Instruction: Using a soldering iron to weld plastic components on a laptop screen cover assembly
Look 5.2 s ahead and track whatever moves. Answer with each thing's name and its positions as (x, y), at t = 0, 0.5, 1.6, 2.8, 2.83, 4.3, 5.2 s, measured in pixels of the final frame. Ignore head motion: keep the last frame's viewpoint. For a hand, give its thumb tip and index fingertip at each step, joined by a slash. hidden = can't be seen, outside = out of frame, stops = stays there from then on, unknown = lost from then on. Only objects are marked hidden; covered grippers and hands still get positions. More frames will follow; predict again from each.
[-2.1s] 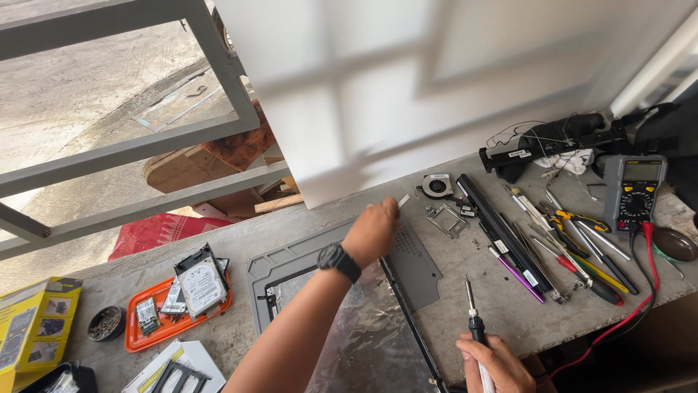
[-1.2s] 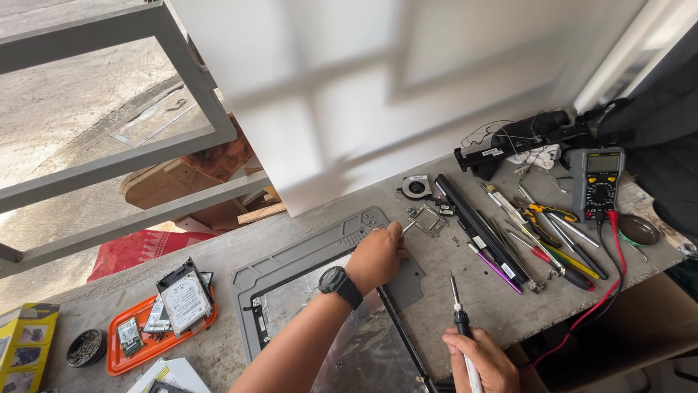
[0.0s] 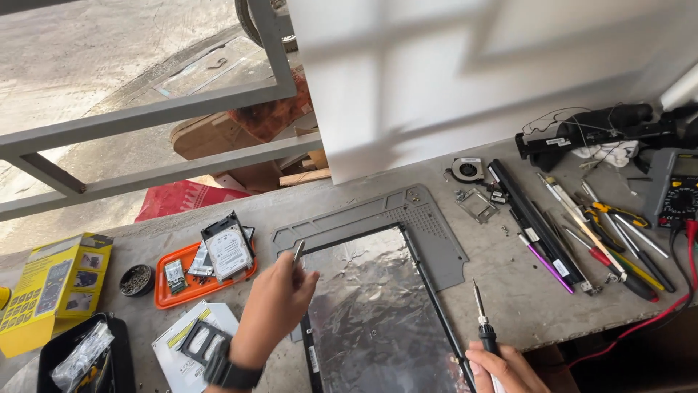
white and black soldering iron: (492, 354) outside (556, 263) (500, 314) (497, 319) (423, 355) (417, 359)
metal tweezers: (298, 253) (308, 279) (276, 257) (314, 306) (314, 307) outside outside
foil-lined laptop screen cover: (380, 325) (380, 325) (409, 305) (385, 298) (385, 298) (374, 299) (373, 300)
left hand: (316, 278)/(294, 282) (320, 300)/(304, 304) (285, 278)/(283, 284) (294, 343)/(302, 335) (293, 342)/(301, 335) outside outside
right hand: (477, 356)/(466, 352) outside (530, 255)/(532, 238) (479, 304)/(480, 278) (474, 312)/(475, 285) (401, 352)/(399, 336) (394, 357)/(392, 340)

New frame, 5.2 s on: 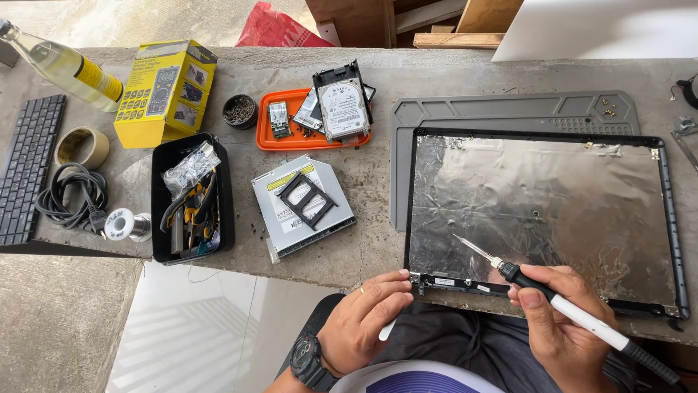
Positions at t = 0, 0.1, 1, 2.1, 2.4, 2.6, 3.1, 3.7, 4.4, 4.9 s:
white and black soldering iron: (558, 302) (557, 302) (550, 303) (547, 304) (546, 305) (546, 305) (551, 304) (516, 283) (480, 286) (480, 284)
metal tweezers: (388, 326) (388, 326) (380, 308) (394, 282) (393, 269) (396, 264) (398, 270) (373, 268) (383, 277) (385, 277)
foil-lined laptop screen cover: (540, 221) (539, 220) (544, 223) (544, 222) (544, 222) (544, 223) (543, 223) (528, 220) (516, 218) (516, 218)
left hand: (392, 333)/(410, 298) (393, 322)/(409, 298) (380, 291)/(403, 288) (391, 277)/(405, 279) (395, 270)/(406, 268) (399, 266)/(406, 265) (402, 269)/(408, 261) (382, 272)/(386, 263) (386, 276)/(393, 272) (386, 277)/(395, 272)
right hand: (526, 289)/(527, 270) (526, 289)/(525, 271) (518, 291)/(520, 272) (516, 290)/(519, 274) (517, 292)/(518, 273) (515, 292)/(517, 273) (520, 293)/(518, 274) (477, 277)/(479, 279) (444, 281)/(452, 277) (444, 280)/(452, 276)

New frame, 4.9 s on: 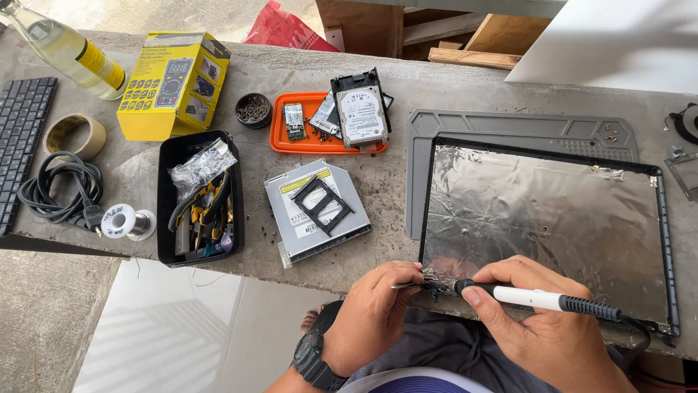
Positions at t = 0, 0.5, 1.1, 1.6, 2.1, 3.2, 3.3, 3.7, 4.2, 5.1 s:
white and black soldering iron: (507, 295) (507, 291) (516, 291) (518, 292) (507, 285) (510, 281) (511, 280) (508, 279) (511, 276) (561, 280)
right hand: (471, 290)/(477, 286) (472, 287)/(477, 287) (480, 287)/(482, 287) (485, 286)/(488, 287) (472, 281)/(478, 286) (479, 275)/(479, 285) (480, 275)/(480, 284) (477, 275)/(477, 282) (480, 274)/(479, 279) (523, 274)/(521, 280)

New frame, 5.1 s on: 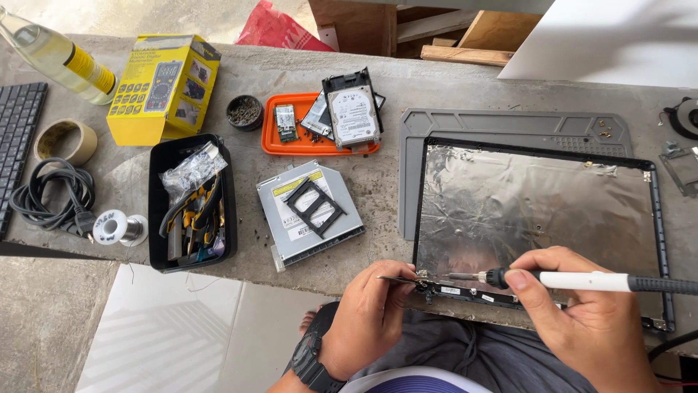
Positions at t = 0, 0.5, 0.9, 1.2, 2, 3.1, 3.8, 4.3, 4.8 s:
white and black soldering iron: (554, 279) outside outside outside outside (527, 299) (496, 300) (501, 293) (503, 289)
metal tweezers: (399, 279) (524, 152) (599, 96) (595, 100) (582, 95) (397, 280) (399, 283) stops
left hand: (404, 283)/(409, 276) (533, 175)/(531, 177) (593, 114)/(595, 109) (585, 114)/(590, 110) (588, 118)/(589, 110) (400, 282)/(407, 276) stops
right hand: (516, 274)/(515, 279) outside outside outside outside (492, 288)/(493, 291) (459, 290)/(468, 291) (466, 285)/(474, 288) (469, 283)/(473, 287)

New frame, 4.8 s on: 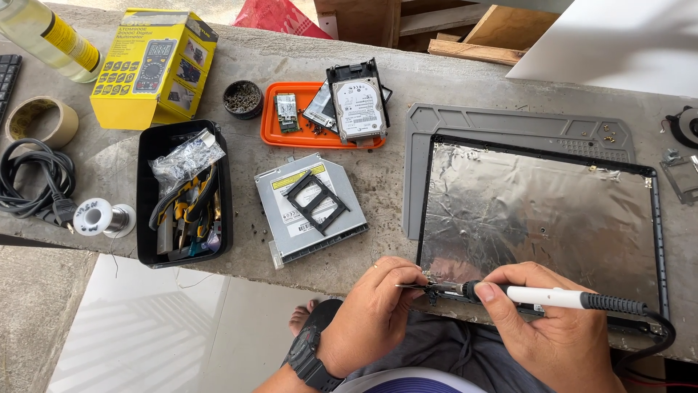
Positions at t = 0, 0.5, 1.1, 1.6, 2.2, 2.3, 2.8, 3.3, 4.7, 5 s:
white and black soldering iron: (519, 294) (521, 293) (520, 293) (522, 292) (524, 292) (525, 292) (623, 294) outside (566, 312) (546, 308)
metal tweezers: (412, 286) (413, 286) (412, 286) (413, 286) (415, 285) (417, 285) (402, 265) (589, 96) (414, 281) (416, 285)
left hand: (411, 287)/(423, 280) (412, 287)/(423, 280) (412, 287)/(423, 280) (412, 286)/(424, 280) (415, 286)/(425, 281) (415, 286)/(425, 280) (417, 274)/(419, 266) (585, 116)/(589, 113) (420, 285)/(427, 281) (426, 288)/(427, 282)
right hand: (483, 286)/(487, 290) (485, 285)/(488, 288) (484, 285)/(485, 292) (487, 285)/(488, 289) (488, 285)/(489, 289) (489, 284)/(489, 290) (584, 276)/(578, 274) outside (527, 300)/(523, 308) (508, 295)/(508, 301)

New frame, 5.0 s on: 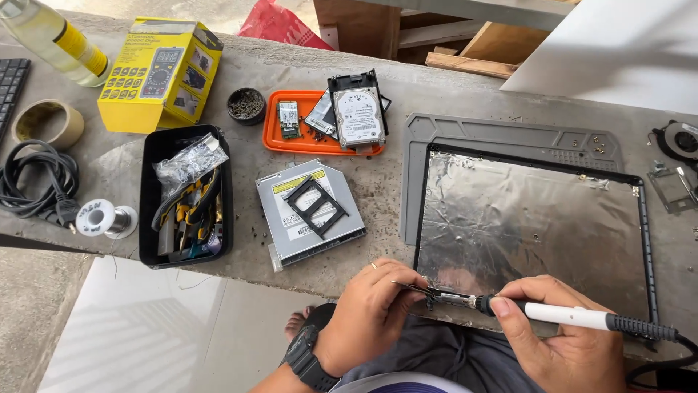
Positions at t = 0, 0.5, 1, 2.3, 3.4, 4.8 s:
white and black soldering iron: (537, 311) (523, 314) (526, 310) (528, 310) (513, 294) (623, 301)
metal tweezers: (411, 287) (415, 291) (416, 291) (417, 292) (419, 295) (405, 266)
left hand: (421, 290)/(422, 285) (423, 293)/(423, 287) (423, 293)/(425, 288) (424, 294)/(427, 290) (424, 296)/(426, 292) (417, 274)/(414, 275)
right hand: (500, 298)/(500, 304) (487, 298)/(492, 304) (492, 297)/(495, 300) (494, 299)/(498, 300) (478, 287)/(492, 295) (585, 281)/(580, 286)

